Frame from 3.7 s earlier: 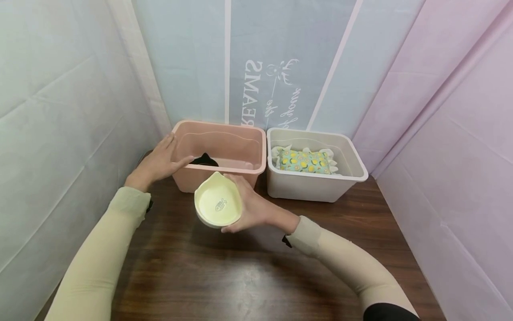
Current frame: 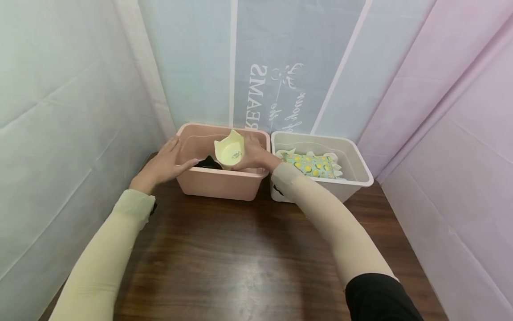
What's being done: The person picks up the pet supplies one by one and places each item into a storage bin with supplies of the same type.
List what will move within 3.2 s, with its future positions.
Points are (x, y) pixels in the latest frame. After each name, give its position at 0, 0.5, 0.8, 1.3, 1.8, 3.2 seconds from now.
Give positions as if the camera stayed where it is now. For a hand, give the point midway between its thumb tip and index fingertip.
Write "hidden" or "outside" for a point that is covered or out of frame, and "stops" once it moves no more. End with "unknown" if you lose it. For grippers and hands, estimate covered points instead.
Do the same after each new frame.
pale yellow cat-ear pet bowl: (229, 151) (227, 156) (227, 159) (229, 163) (232, 165) hidden
right hand: (238, 150) (235, 155) (236, 157) (241, 163) (245, 166) unknown

